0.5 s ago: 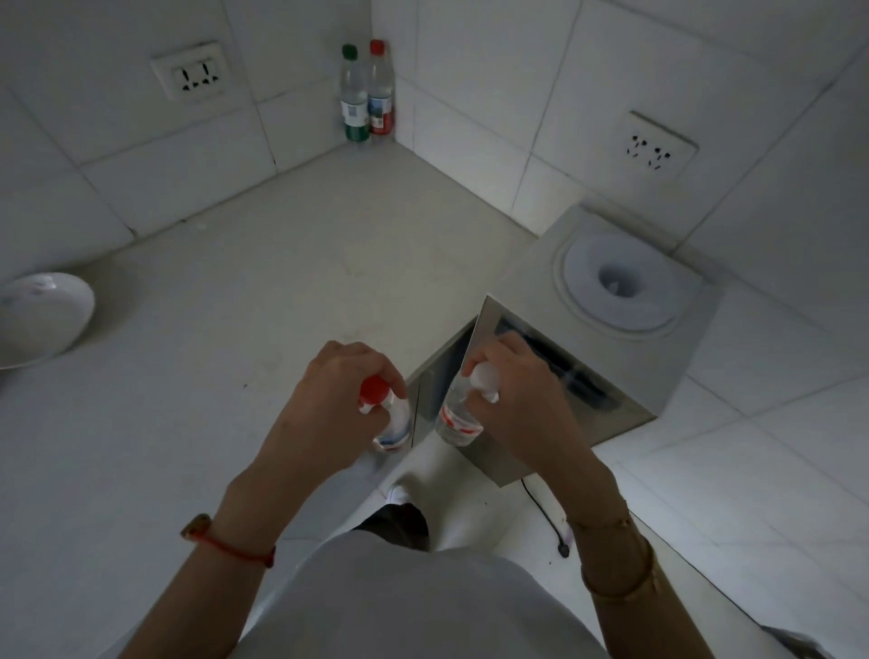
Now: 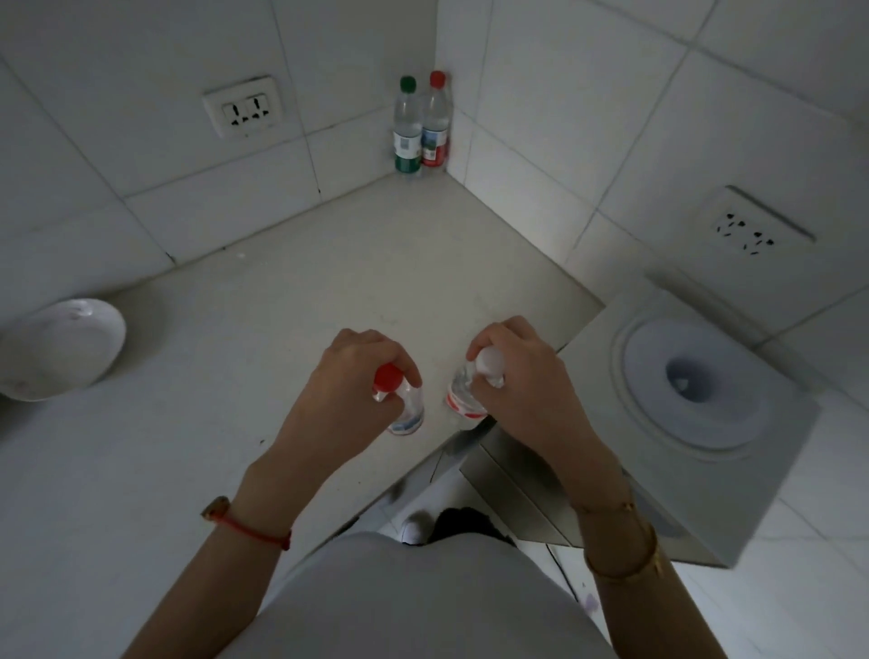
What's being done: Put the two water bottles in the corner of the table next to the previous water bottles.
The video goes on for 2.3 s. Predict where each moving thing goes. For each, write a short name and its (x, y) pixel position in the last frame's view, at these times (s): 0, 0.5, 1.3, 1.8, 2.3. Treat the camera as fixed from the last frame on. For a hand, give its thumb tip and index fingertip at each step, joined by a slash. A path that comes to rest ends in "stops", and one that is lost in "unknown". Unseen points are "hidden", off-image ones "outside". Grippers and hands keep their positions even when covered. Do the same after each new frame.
red-capped water bottle: (401, 402) (397, 304) (421, 146) (433, 122) (433, 133)
white-capped water bottle: (470, 393) (456, 295) (456, 146) (456, 126) (456, 131)
left hand: (391, 401)/(417, 384) (385, 304)/(406, 285) (416, 138)/(430, 123) (427, 107)/(442, 99) (431, 109)/(444, 106)
right hand: (477, 378)/(477, 359) (460, 284)/(455, 266) (454, 128)/(452, 113) (456, 104)/(450, 98) (454, 103)/(447, 93)

